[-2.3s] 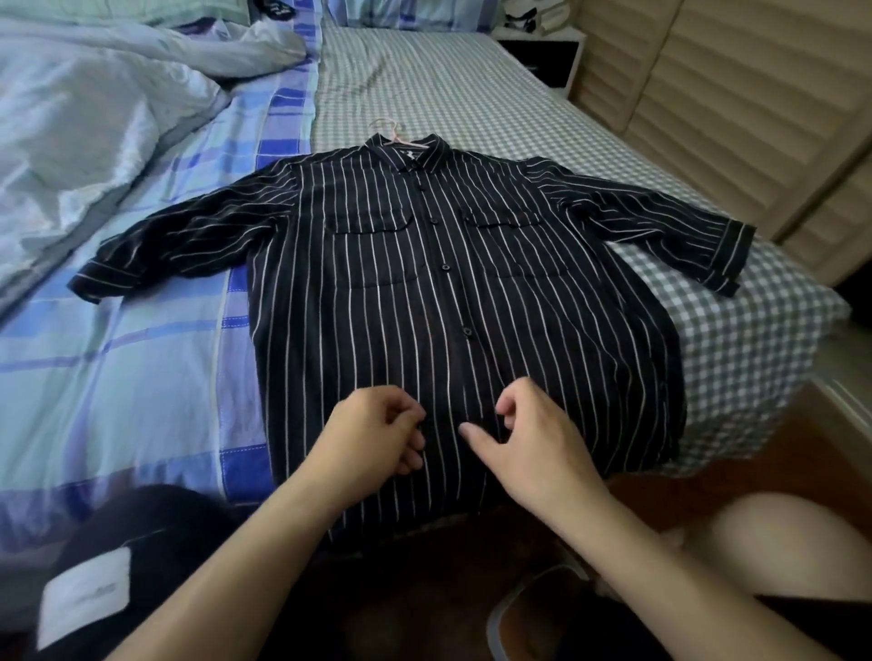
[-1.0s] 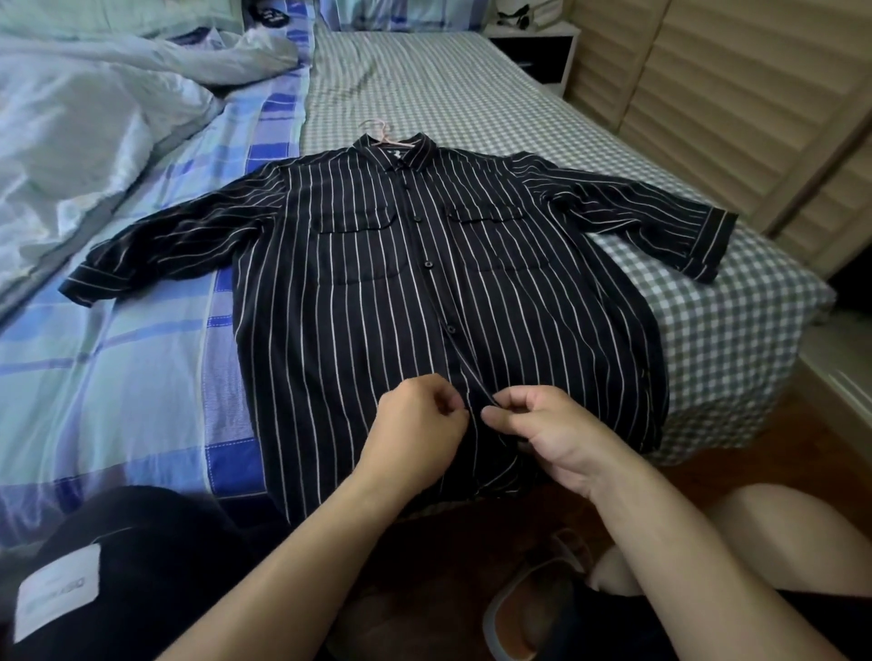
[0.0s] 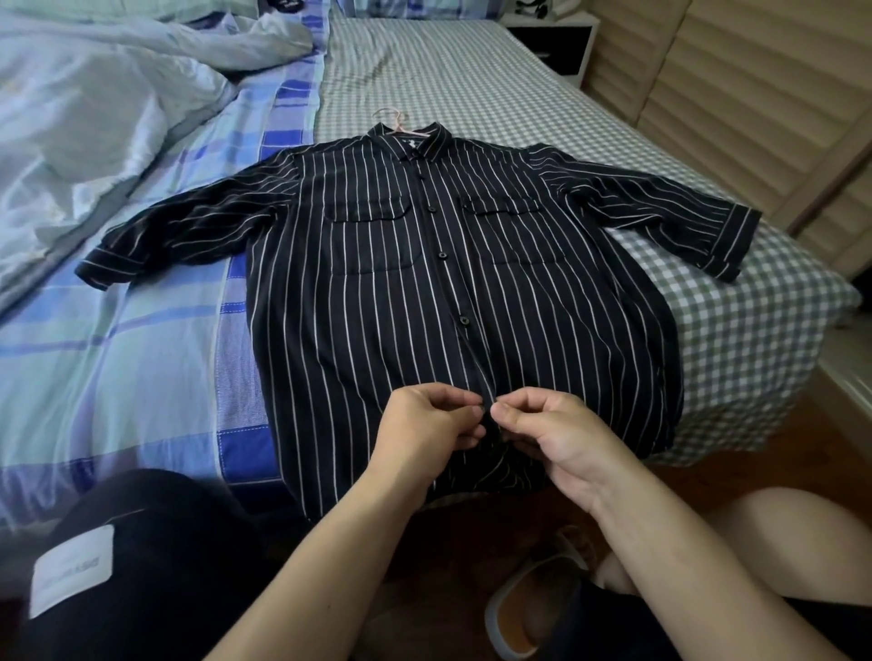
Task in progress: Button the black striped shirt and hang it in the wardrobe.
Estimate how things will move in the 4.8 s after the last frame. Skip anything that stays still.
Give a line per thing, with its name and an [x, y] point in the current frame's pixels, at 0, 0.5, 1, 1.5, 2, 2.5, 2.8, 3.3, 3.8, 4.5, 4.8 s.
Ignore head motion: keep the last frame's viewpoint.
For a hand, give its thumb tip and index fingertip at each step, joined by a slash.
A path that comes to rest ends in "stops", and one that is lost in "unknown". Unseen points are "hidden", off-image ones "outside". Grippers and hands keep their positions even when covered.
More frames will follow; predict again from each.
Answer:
black striped shirt: [458, 292] [459, 292] [459, 291] [458, 293] [458, 291] [474, 307] [484, 309] [469, 295] [465, 291] [469, 297] [464, 286]
left hand: [477, 413]/[480, 407] [489, 389]/[493, 401] [466, 399]/[469, 401] [463, 418]/[447, 407] [425, 425]/[419, 410] [319, 431]/[325, 452] [353, 504]/[333, 515] [131, 279]/[94, 291] [338, 208]/[364, 153] [313, 264]/[286, 226] [254, 176]/[258, 191]
right hand: [488, 411]/[484, 412] [478, 418]/[481, 407] [503, 415]/[483, 402] [479, 411]/[466, 393] [516, 384]/[507, 385] [726, 349]/[718, 362] [702, 387]/[715, 354] [391, 285]/[405, 247] [434, 259]/[433, 227] [436, 236]/[455, 269] [450, 182]/[446, 175]

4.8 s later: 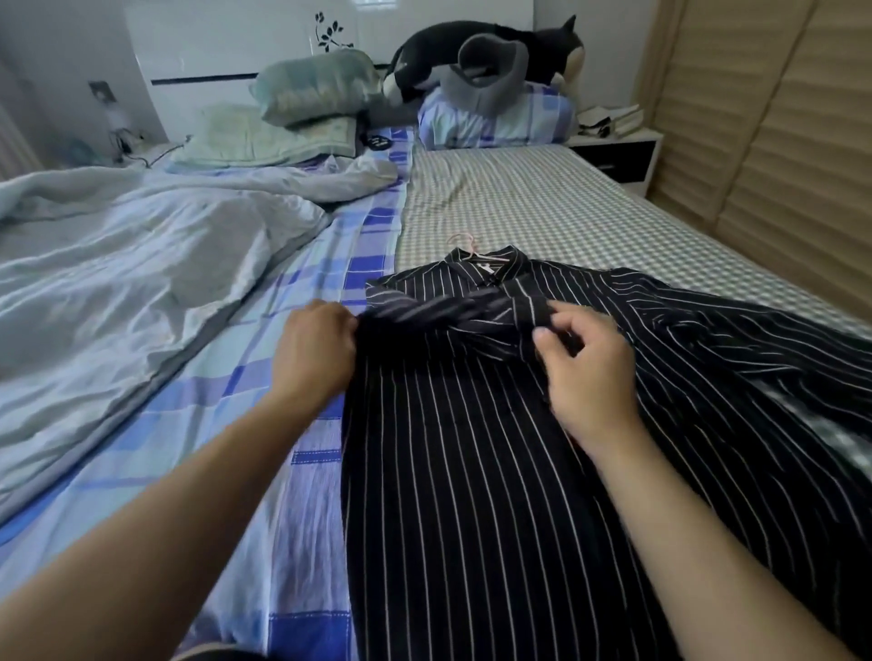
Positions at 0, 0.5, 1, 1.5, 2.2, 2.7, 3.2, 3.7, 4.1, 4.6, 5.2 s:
black striped shirt: [552, 436] [564, 451] [566, 456] [554, 458] [561, 459] [560, 463] [558, 469] [559, 474] [549, 469] stops
left hand: [341, 319]/[343, 331] [404, 396]/[433, 383] [534, 397]/[494, 341] [454, 470]/[459, 455] [481, 440]/[482, 434] [555, 518]/[517, 478] [533, 486]/[506, 470] [525, 481]/[500, 475] [458, 446]/[463, 437] [448, 438]/[455, 430] [456, 441]/[436, 436]
right hand: [540, 332]/[536, 326] [593, 460]/[545, 465] [558, 410]/[537, 389] [562, 421]/[530, 401] [590, 422]/[553, 410] [562, 452]/[552, 443] [521, 451]/[517, 448] [521, 438]/[522, 436] [485, 426]/[484, 430] [496, 409]/[492, 407] [468, 451]/[466, 441]

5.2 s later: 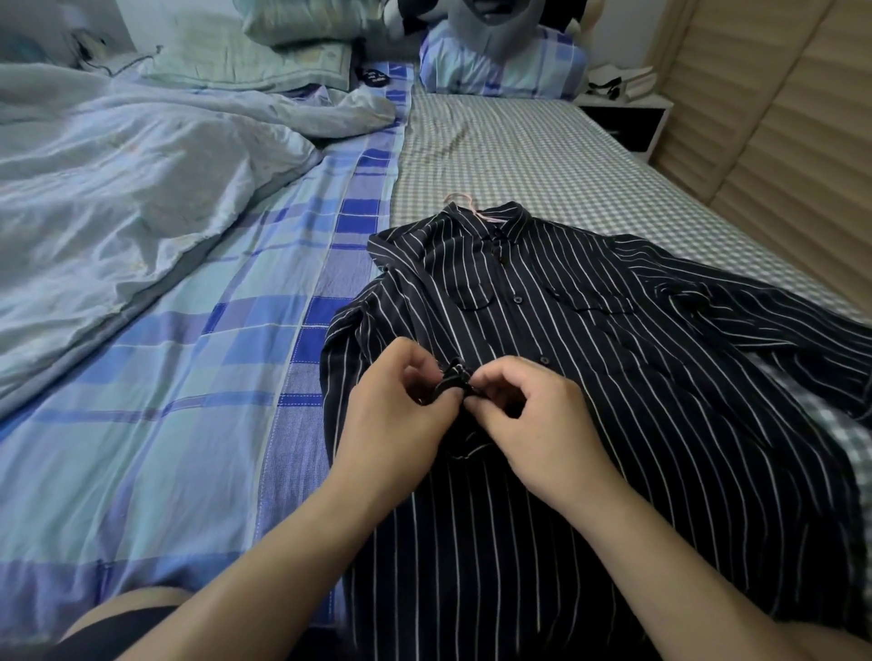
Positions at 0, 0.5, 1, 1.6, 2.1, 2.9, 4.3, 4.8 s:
black striped shirt: [545, 425] [543, 429] [544, 433] [544, 431] [543, 433] [531, 441] [515, 430] [520, 433]
left hand: [455, 393]/[437, 386] [453, 384]/[430, 386] [461, 396]/[453, 386] [472, 386]/[473, 388] [446, 392]/[435, 375] [437, 387]/[419, 377] [432, 373]/[449, 380] [457, 387]/[455, 378]
right hand: [467, 403]/[466, 394] [489, 404]/[467, 386] [463, 403]/[469, 390] [473, 396]/[471, 388] [479, 392]/[464, 383] [457, 392]/[456, 384] [453, 378]/[446, 366] [458, 376]/[448, 356]

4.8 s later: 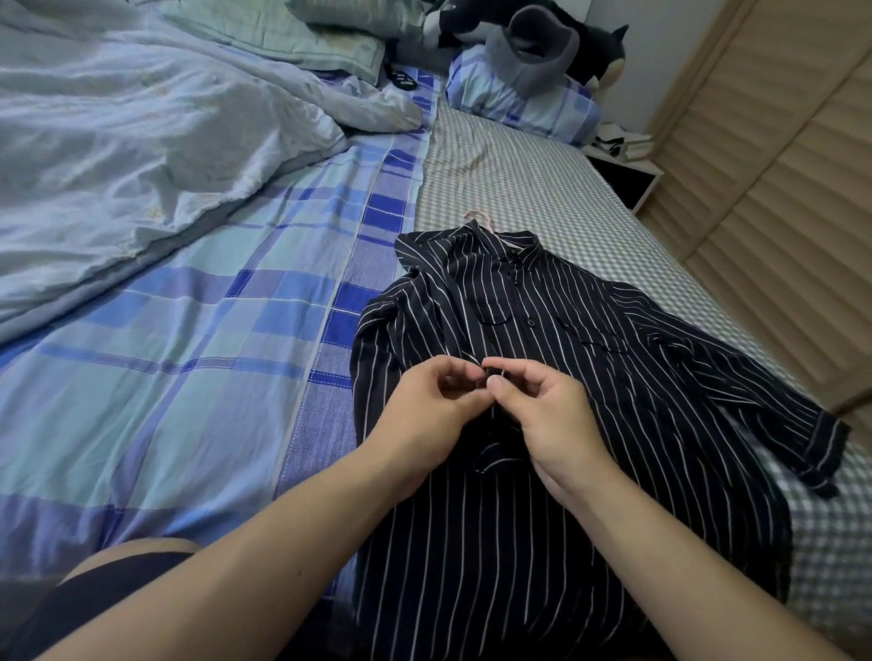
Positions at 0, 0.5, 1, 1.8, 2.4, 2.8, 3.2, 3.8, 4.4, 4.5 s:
black striped shirt: [538, 443] [538, 443] [539, 443] [539, 444] [537, 435] [535, 435] [555, 425] [537, 433] [563, 437] [563, 432]
left hand: [485, 392]/[486, 384] [485, 393]/[484, 386] [497, 403]/[493, 391] [482, 395]/[483, 396] [486, 398]/[485, 408] [478, 402]/[479, 408] [494, 425]/[507, 365] [575, 464]/[549, 460] [470, 371]/[482, 353] [475, 368]/[489, 356]
right hand: [487, 383]/[482, 363] [496, 378]/[483, 383] [499, 401]/[490, 383] [502, 403]/[491, 389] [489, 403]/[484, 395] [495, 389]/[485, 390] [523, 446]/[522, 399] [806, 452]/[817, 476] [635, 378]/[620, 362] [655, 357]/[638, 349]

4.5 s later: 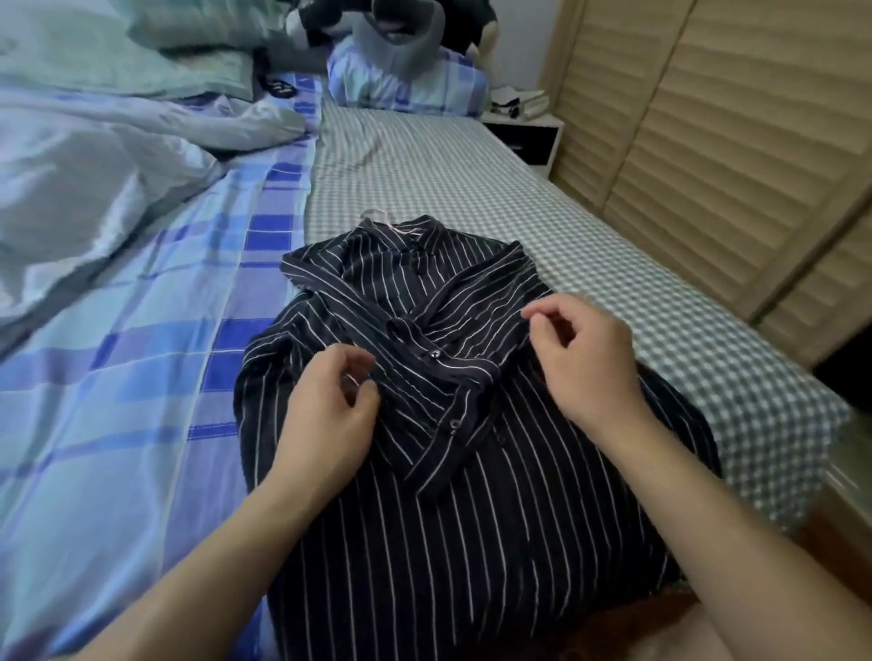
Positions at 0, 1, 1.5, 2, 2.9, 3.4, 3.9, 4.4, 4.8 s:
black striped shirt: [470, 416] [503, 412] [498, 423] [501, 421] [498, 422] [501, 420] [501, 421] [457, 395] [445, 332]
pink hanger: [390, 223] [390, 223] [390, 223] [390, 223] [390, 223] [390, 223] [390, 223] [390, 223] [397, 171]
left hand: [367, 376]/[376, 360] [473, 313]/[478, 312] [486, 403]/[497, 377] [495, 352]/[507, 366] [500, 361]/[512, 367] [492, 360]/[499, 358] [494, 368]/[506, 358] [348, 309]/[340, 281] [316, 330]/[316, 327]
right hand: [538, 316]/[520, 312] [529, 333]/[525, 322] [531, 420]/[522, 397] [549, 364]/[523, 348] [509, 357]/[494, 332] [503, 369]/[501, 363] [513, 369]/[497, 354] [483, 246]/[463, 229] [488, 199]/[495, 210]

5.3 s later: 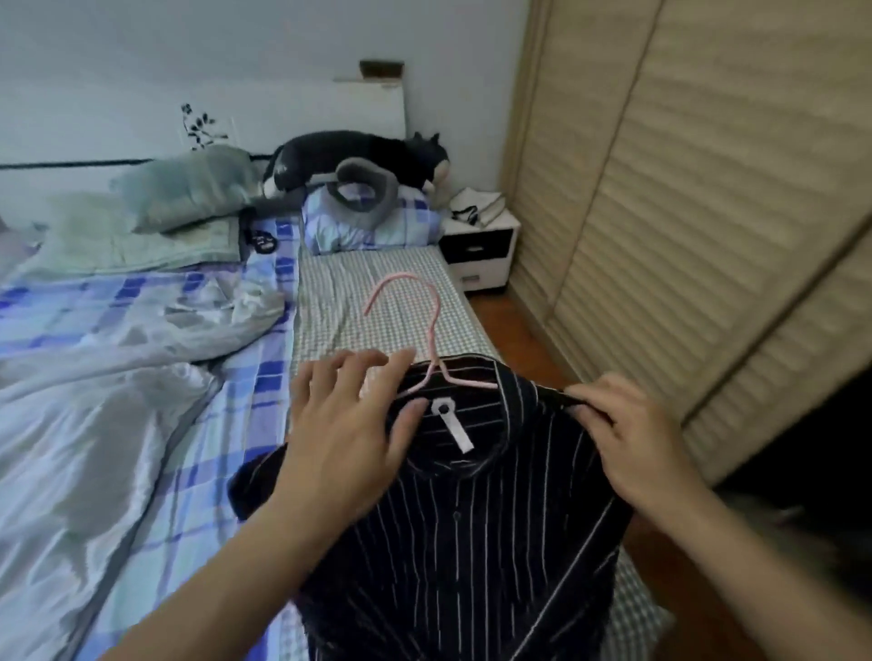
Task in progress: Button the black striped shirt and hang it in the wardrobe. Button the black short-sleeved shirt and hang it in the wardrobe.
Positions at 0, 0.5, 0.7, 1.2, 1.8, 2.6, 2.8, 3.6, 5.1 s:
black striped shirt: [461, 545] [824, 585] outside outside hidden outside outside outside outside
pink hanger: [435, 348] hidden hidden hidden hidden hidden hidden outside outside

